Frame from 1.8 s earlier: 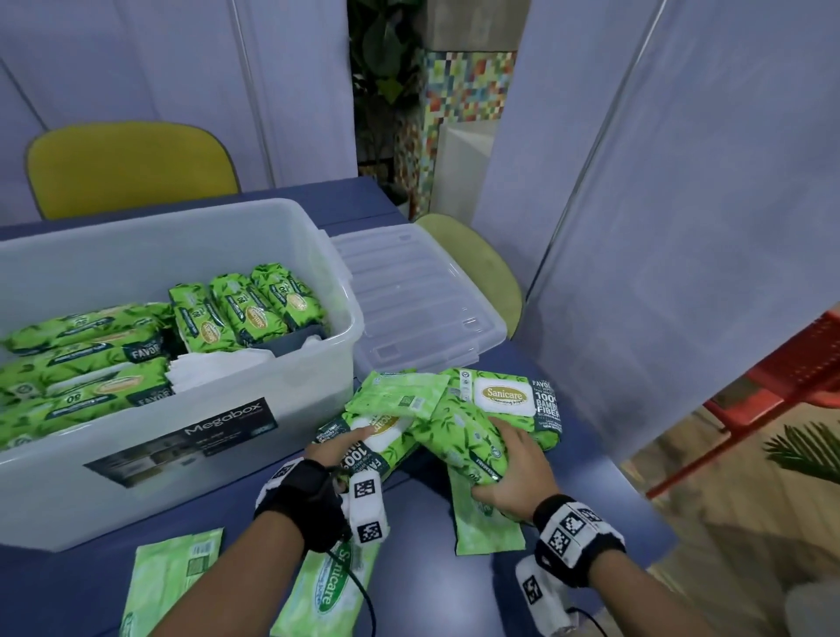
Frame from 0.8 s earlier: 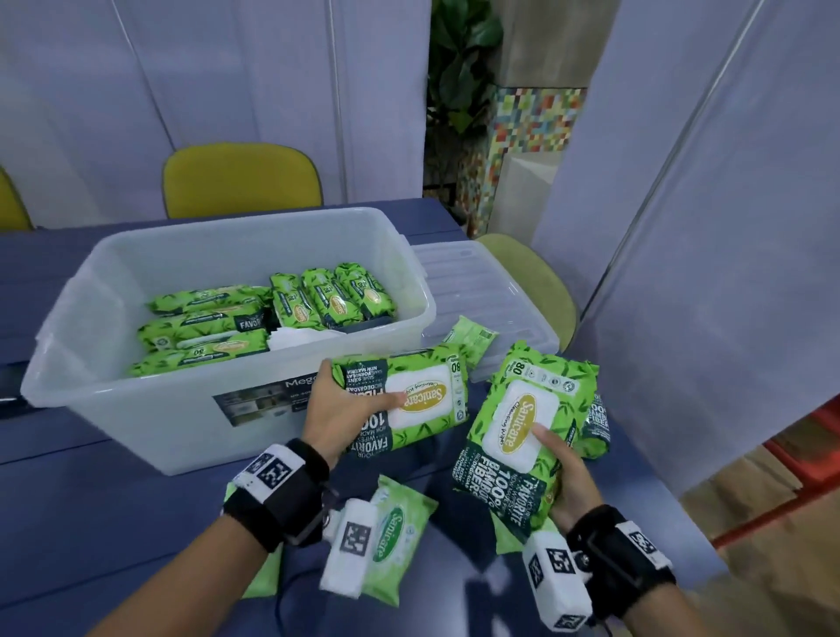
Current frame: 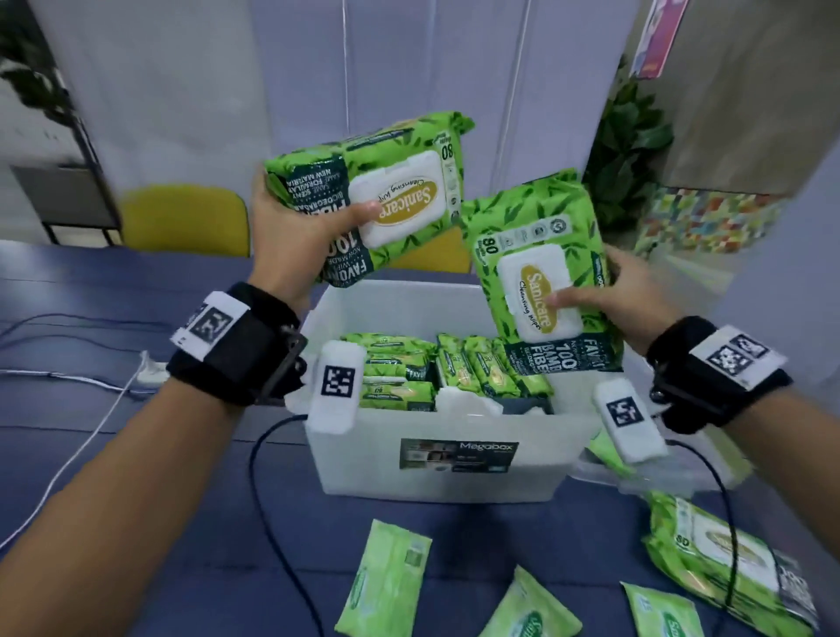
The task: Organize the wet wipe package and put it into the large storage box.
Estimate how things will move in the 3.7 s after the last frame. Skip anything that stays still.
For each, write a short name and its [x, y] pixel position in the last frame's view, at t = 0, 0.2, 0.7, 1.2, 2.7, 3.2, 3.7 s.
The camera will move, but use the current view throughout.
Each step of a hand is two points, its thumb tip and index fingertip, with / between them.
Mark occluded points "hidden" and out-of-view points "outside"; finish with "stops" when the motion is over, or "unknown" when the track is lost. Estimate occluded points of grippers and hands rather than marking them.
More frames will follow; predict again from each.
large green bamboo wipes pack: [371, 197] [352, 212] [369, 270] [377, 273] [385, 390] [383, 410] [380, 429]
large green bamboo wipes pack: [542, 276] [464, 287] [393, 385] [380, 425] [375, 409] stops
left hand: [382, 209]/[325, 187] [350, 218]/[308, 196] [360, 267]/[331, 247] [365, 269]/[342, 255] [350, 396]/[332, 332] [350, 401]/[329, 344] [350, 404]/[331, 346]
right hand: [544, 310]/[556, 262] [475, 311]/[470, 261] [386, 379]/[375, 334] [377, 422]/[362, 387] [383, 392]/[379, 343] unknown

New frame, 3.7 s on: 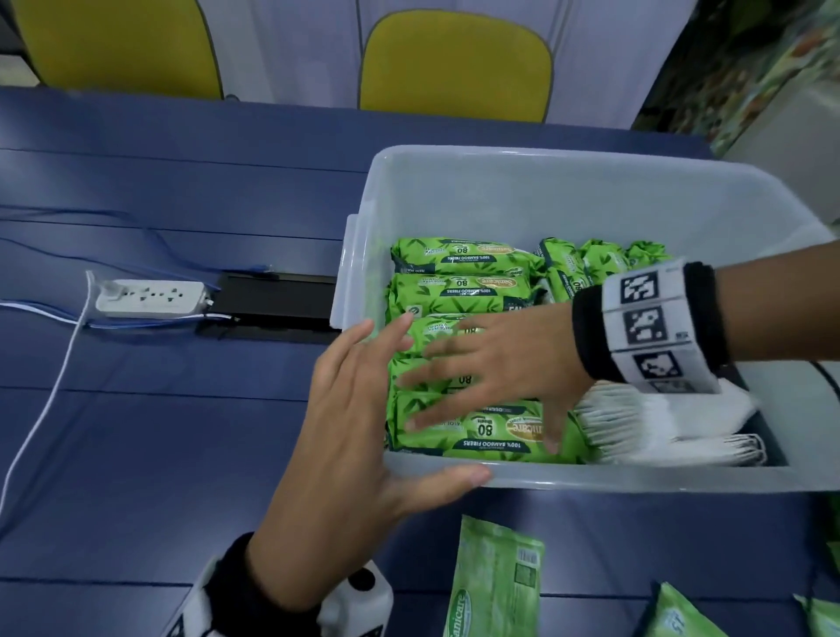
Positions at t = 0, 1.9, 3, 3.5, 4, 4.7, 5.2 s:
large green bamboo wipes pack: [486, 423] [479, 350] stops
large green bamboo wipes pack: hidden outside outside [835, 145] [470, 215] [448, 248] [473, 243]
small light green wipes pack: [682, 615] [682, 615] hidden outside [642, 533] [592, 500] [575, 514]
left hand: [497, 481]/[423, 321] outside unknown
right hand: [566, 454]/[412, 416] outside outside outside [505, 271]/[475, 146] [465, 288]/[445, 201] [784, 296]/[744, 202]

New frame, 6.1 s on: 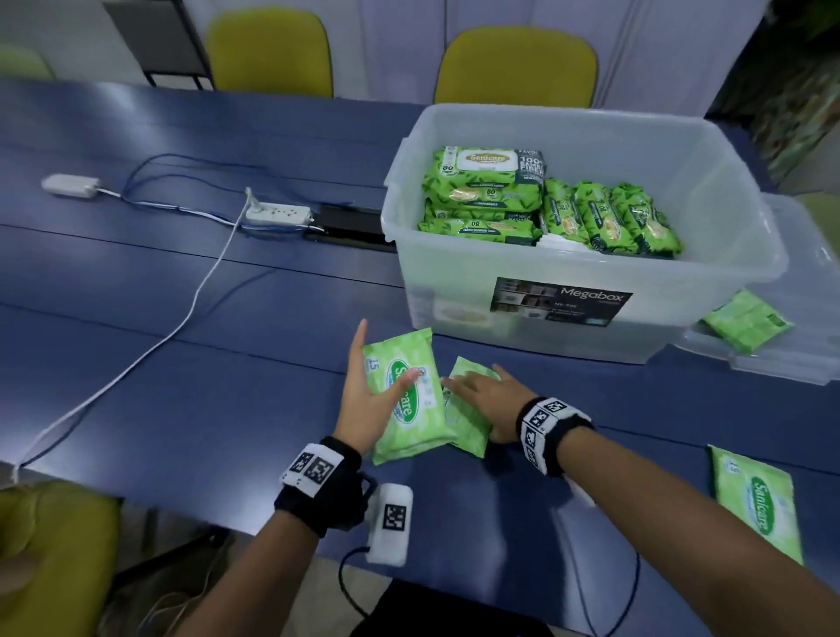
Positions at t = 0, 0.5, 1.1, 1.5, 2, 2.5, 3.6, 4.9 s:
small light green wipes pack: [470, 407] [495, 380] [498, 396] [594, 401] [598, 428] [623, 430] [613, 448] [612, 430]
small light green wipes pack: [404, 395] [395, 400] [474, 394] [524, 390] [546, 378] [573, 485] hidden hidden
small light green wipes pack: [757, 503] [757, 503] [757, 503] [757, 503] [757, 503] [757, 503] [758, 511] [644, 463]
left hand: [413, 372]/[370, 324] [399, 373]/[382, 354] [477, 354]/[491, 355] [513, 379]/[511, 357] [560, 399]/[541, 377] [600, 430]/[606, 452] [624, 445]/[606, 421] [648, 399]/[643, 409]
right hand: [494, 430]/[446, 376] [498, 390]/[501, 377] [512, 411]/[527, 364] [597, 422]/[620, 405] [586, 440]/[590, 416] [634, 446]/[626, 409] [704, 477]/[723, 457] [679, 442]/[688, 431]

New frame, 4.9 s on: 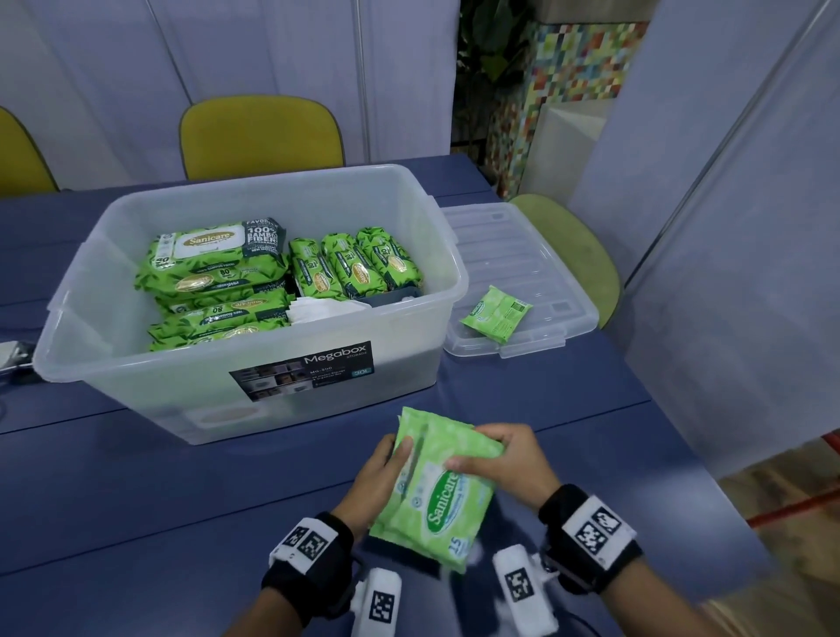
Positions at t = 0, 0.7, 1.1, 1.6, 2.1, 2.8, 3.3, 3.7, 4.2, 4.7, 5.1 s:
small light green wipes pack: [400, 479] hidden hidden hidden hidden hidden [398, 462] [398, 467] [399, 470] hidden hidden
small light green wipes pack: [444, 493] [405, 467] [397, 455] [398, 458] [403, 483] [400, 479] [399, 476] [401, 481] [402, 484] hidden hidden
small light green wipes pack: [496, 314] [494, 312] [499, 314] [506, 307] [460, 430] [391, 498] [400, 498] [404, 498] [406, 501] [325, 383] [260, 182]
left hand: [415, 437]/[424, 442] [421, 466]/[409, 434] [411, 451]/[396, 423] [412, 453]/[397, 426] [380, 431]/[402, 440] [397, 530]/[397, 463] [381, 537]/[335, 437] [393, 520]/[366, 457] [390, 521]/[377, 466] [259, 425]/[265, 364] [138, 304]/[145, 266]
right hand: [447, 470]/[454, 453] [488, 352]/[496, 317] [502, 348]/[491, 303] [515, 315]/[514, 311] [478, 393]/[467, 394] [381, 544]/[372, 425] [402, 515]/[420, 458] [413, 519]/[416, 463] [408, 518]/[418, 470] [320, 437]/[321, 348] [238, 196]/[249, 189]

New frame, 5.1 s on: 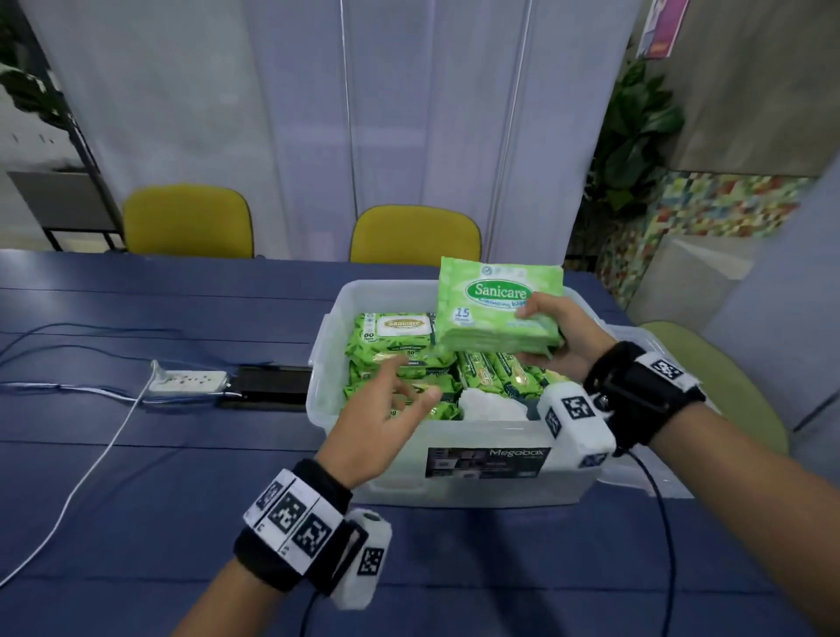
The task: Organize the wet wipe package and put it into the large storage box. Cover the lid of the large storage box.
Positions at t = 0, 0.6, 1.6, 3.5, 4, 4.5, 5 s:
small light green wipes pack: [499, 299] [487, 314] [478, 328] [489, 328] stops
translucent plastic box lid: [650, 414] [650, 414] [650, 414] hidden hidden [703, 383] [764, 286]
left hand: [447, 389]/[420, 353] [397, 431]/[401, 423] [396, 432]/[401, 423] unknown
right hand: [513, 317]/[504, 308] [489, 307]/[497, 313] [468, 343]/[472, 306] unknown

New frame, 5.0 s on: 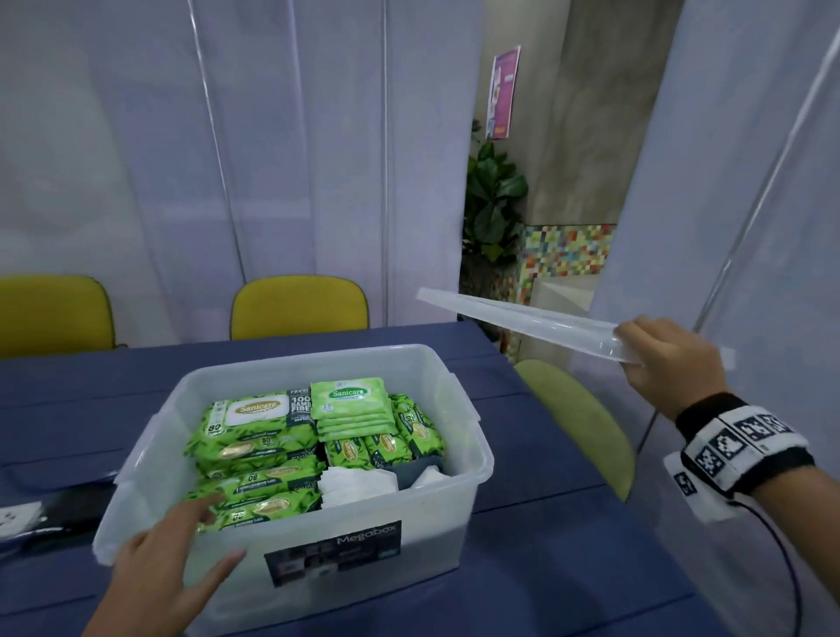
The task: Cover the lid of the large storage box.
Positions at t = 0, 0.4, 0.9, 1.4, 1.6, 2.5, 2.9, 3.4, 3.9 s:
translucent plastic box lid: [564, 328] [377, 341] [268, 401] [301, 419] [301, 429] [305, 435] [303, 433] stops
left hand: [244, 556]/[238, 507] [215, 464]/[159, 384] [76, 526]/[103, 463] [213, 526]/[168, 503] [209, 539]/[169, 519] [138, 479]/[151, 504] [131, 471]/[103, 485] [139, 476]/[126, 461] [134, 477]/[120, 461]
right hand: [634, 348]/[626, 340] [559, 357]/[553, 346] [474, 408]/[470, 391] [496, 462]/[472, 430] [496, 457]/[472, 430] [456, 415]/[465, 433] [460, 417]/[494, 416] [462, 416]/[472, 415] [467, 412]/[477, 400]

